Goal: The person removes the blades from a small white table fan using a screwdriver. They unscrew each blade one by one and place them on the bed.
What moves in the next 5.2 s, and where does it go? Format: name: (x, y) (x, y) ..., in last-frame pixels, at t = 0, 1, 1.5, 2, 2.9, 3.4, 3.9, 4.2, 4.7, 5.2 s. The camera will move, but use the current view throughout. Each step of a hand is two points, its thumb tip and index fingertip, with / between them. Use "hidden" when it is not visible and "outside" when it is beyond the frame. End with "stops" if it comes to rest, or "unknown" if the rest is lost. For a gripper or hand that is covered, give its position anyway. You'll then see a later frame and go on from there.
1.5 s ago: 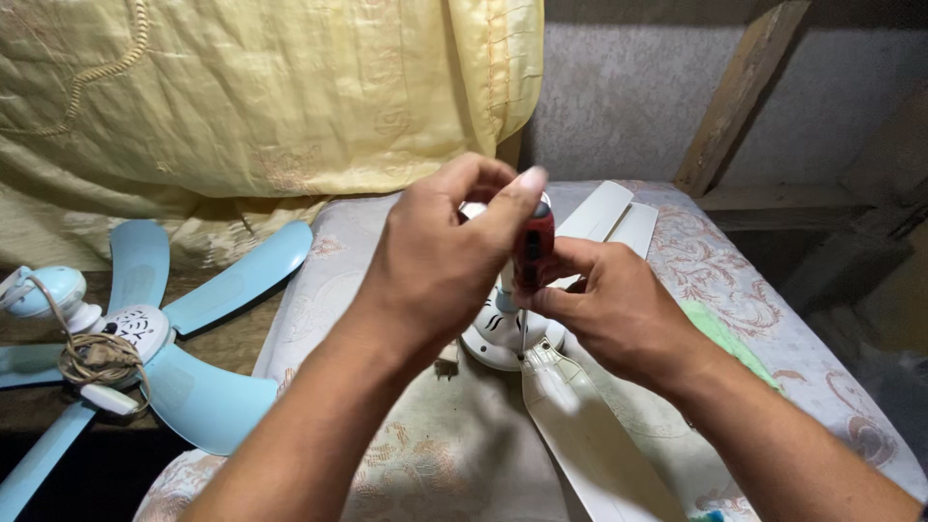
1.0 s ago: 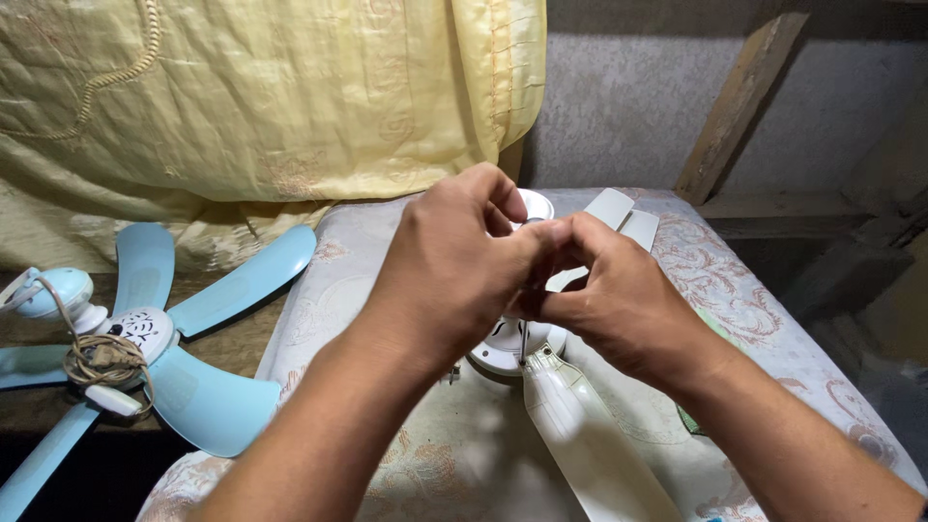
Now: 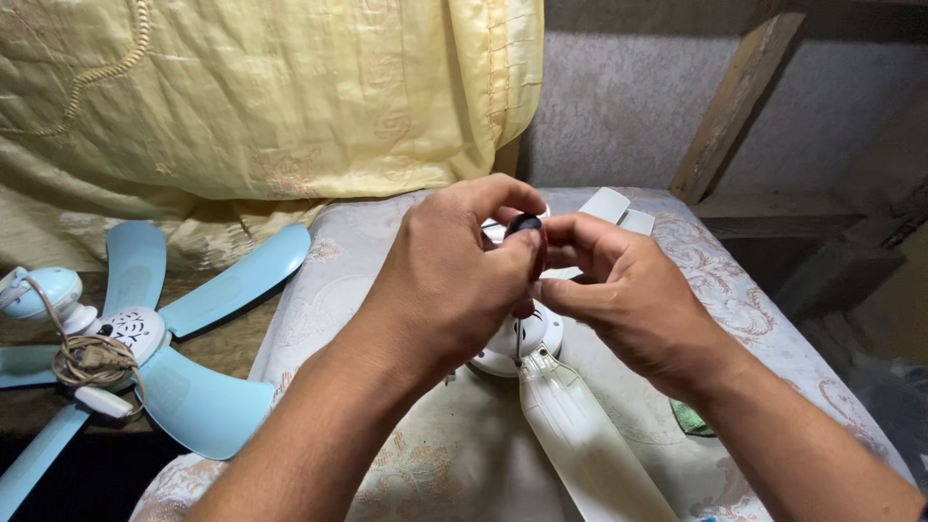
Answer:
red-handled screwdriver: (528, 268) (523, 254) (520, 253) (524, 254) (536, 247) (530, 251) (534, 249) (534, 257) (514, 265) (532, 267)
left hand: (541, 232)/(543, 219) (549, 241)/(530, 222) (568, 246)/(513, 233) (553, 237)/(517, 237) (550, 241)/(532, 225) (570, 240)/(525, 232) (554, 229)/(548, 207) (575, 252)/(516, 252) (525, 241)/(524, 226) (546, 226)/(546, 229)
right hand: (538, 286)/(515, 239) (516, 282)/(518, 240) (513, 287)/(523, 253) (517, 295)/(517, 255) (521, 290)/(525, 240) (551, 293)/(539, 244) (537, 289)/(526, 249) (517, 301)/(533, 269) (558, 314)/(557, 311) (568, 343)/(575, 347)

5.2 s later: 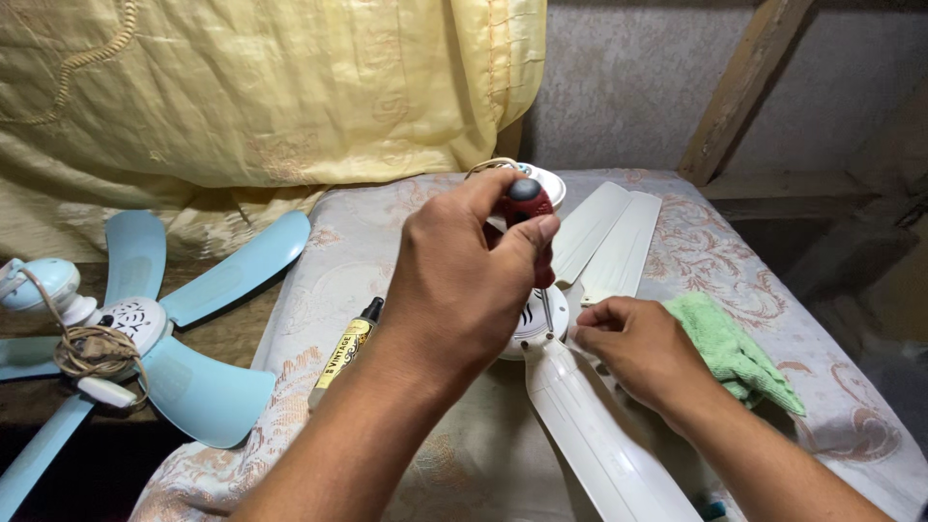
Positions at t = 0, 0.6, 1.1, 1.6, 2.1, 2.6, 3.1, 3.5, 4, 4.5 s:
red-handled screwdriver: (538, 257) (551, 265) (555, 266) (563, 270) (567, 265) (569, 246) (569, 246) (586, 244) (597, 235) (596, 234)
left hand: (552, 213)/(553, 216) (561, 227)/(563, 240) (563, 235)/(569, 225) (566, 246)/(579, 231) (568, 244)/(589, 223) (595, 238)/(573, 222) (587, 242)/(578, 191) (605, 241)/(604, 216) (617, 236)/(616, 218) (633, 245)/(578, 250)
right hand: (574, 333)/(582, 337) (556, 357)/(564, 369) (549, 354)/(552, 376) (555, 358)/(553, 367) (552, 358)/(556, 368) (556, 359)/(557, 368) (555, 364)/(559, 370) (561, 365)/(557, 368) (559, 361)/(550, 370) (555, 360)/(539, 368)

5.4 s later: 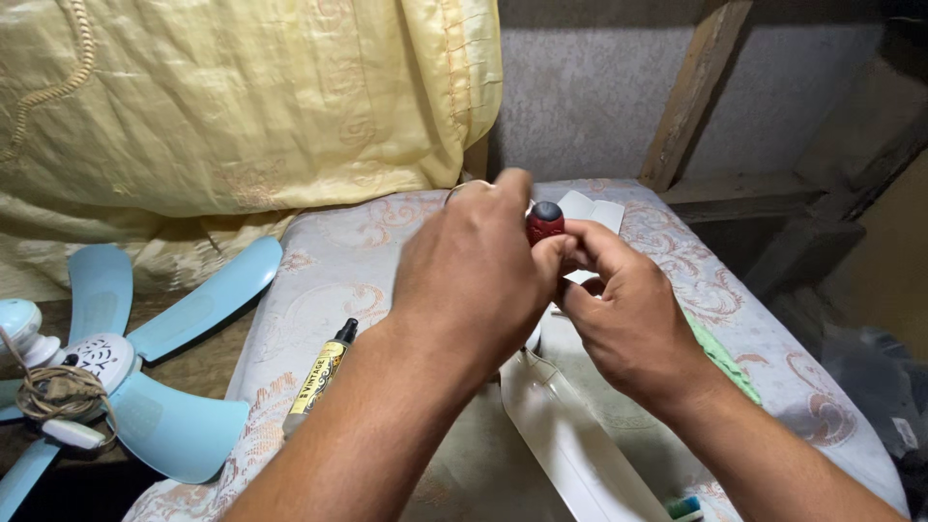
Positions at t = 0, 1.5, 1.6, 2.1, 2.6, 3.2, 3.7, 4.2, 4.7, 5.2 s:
red-handled screwdriver: (544, 236) (550, 242) (544, 240) (550, 243) (557, 242) (551, 243) (553, 242) (551, 243) (519, 264) (449, 277)
left hand: (565, 243)/(516, 224) (585, 242)/(531, 235) (593, 222)/(558, 181) (595, 235)/(532, 227) (595, 242)/(542, 240) (593, 242)/(534, 241) (599, 236)/(536, 236) (594, 241)/(542, 238) (560, 239)/(532, 230) (468, 235)/(472, 234)
right hand: (555, 281)/(533, 234) (540, 273)/(560, 229) (537, 277)/(551, 237) (539, 281)/(556, 250) (544, 265)/(551, 243) (544, 264)/(546, 242) (539, 280)/(545, 257) (535, 284)/(543, 253) (566, 314)/(559, 305) (535, 344)/(551, 357)

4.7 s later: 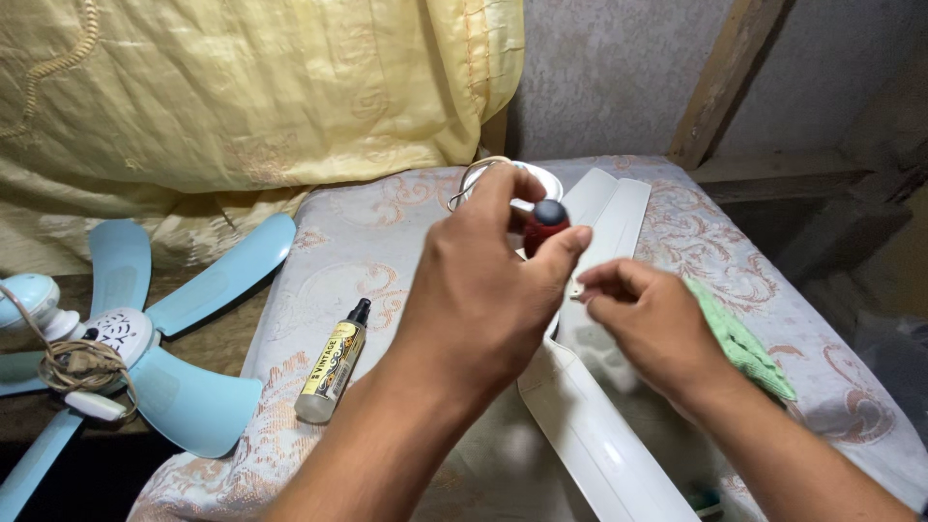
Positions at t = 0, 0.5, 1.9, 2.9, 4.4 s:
red-handled screwdriver: (547, 246) (482, 262) (488, 391) stops
white fan blade: (597, 439) (585, 425) (611, 390) (565, 330) (269, 423)
left hand: (589, 220)/(557, 209) (488, 214)/(492, 213) (455, 370)/(413, 369) (550, 404)/(544, 384) (260, 375)/(279, 357)
right hand: (587, 300)/(580, 289) (552, 329)/(569, 343) (613, 249)/(600, 273) (642, 241)/(588, 245) (441, 366)/(435, 370)

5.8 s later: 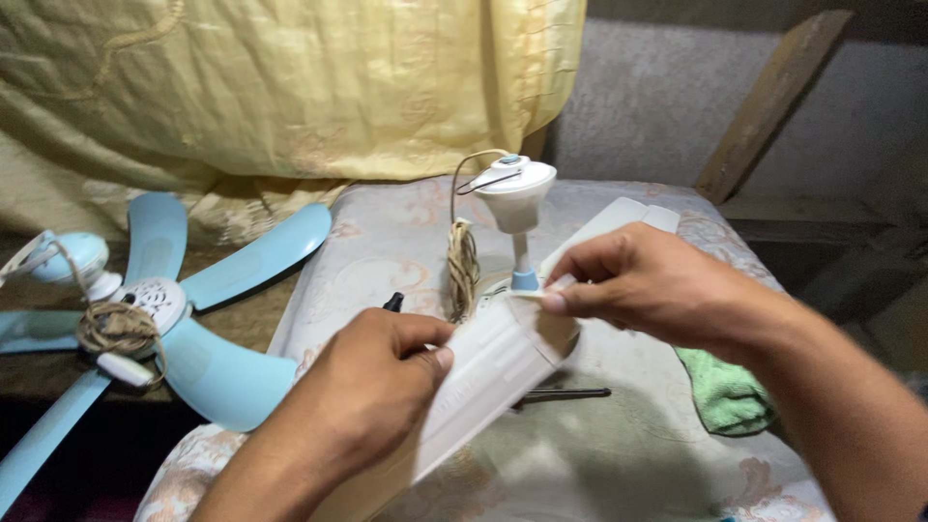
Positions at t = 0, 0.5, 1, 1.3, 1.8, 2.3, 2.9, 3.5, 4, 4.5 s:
white fan blade: (461, 394) (607, 365) (709, 182) (688, 262) (659, 261) stops
white fan motor body with cord: (522, 255) (522, 255) (522, 255) (522, 255) (530, 255) (520, 250) (509, 244) (554, 257) (559, 257) (595, 212)
white fan blade: (602, 226) (602, 226) (602, 226) (602, 226) (602, 226) (627, 226) (750, 267) (749, 438) (670, 478) (670, 478)
left hand: (458, 349)/(468, 346) (481, 333)/(477, 360) (443, 289)/(443, 335) (494, 298)/(486, 323) (541, 270)/(515, 264) (519, 252)/(518, 262) (497, 244)/(503, 241) (525, 257)/(530, 270) (533, 267)/(526, 276) (447, 406)/(427, 395)
right hand: (544, 298)/(547, 308) (739, 310)/(734, 338) (767, 308)/(742, 312) (714, 315)/(695, 324) (677, 277)/(666, 299) (882, 127)/(853, 154) (880, 144)/(852, 165) (809, 172)/(782, 188) (566, 324)/(559, 333) (592, 346)/(599, 330)

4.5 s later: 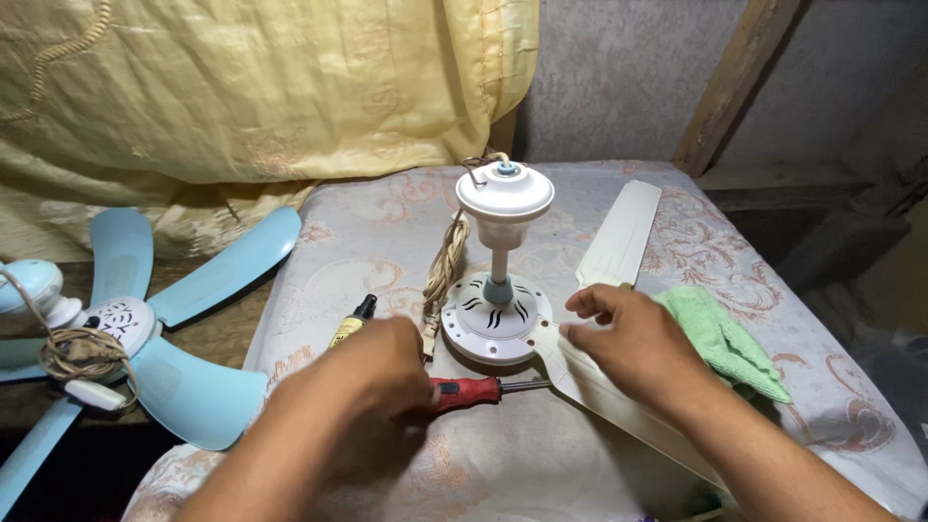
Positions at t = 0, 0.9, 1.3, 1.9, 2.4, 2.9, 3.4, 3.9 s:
red-handled screwdriver: (486, 390) (417, 266) (508, 281) (528, 274) (525, 277) (538, 254) (545, 273) (522, 260)
left hand: (419, 404)/(399, 393) (431, 228)/(436, 243) (523, 248)/(526, 246) (546, 261)/(541, 273) (530, 263)/(539, 251) (555, 248)/(553, 222) (587, 249)/(571, 250) (575, 248)/(515, 240)
right hand: (565, 329)/(573, 312) (538, 367)/(554, 346) (538, 369)/(557, 355) stops

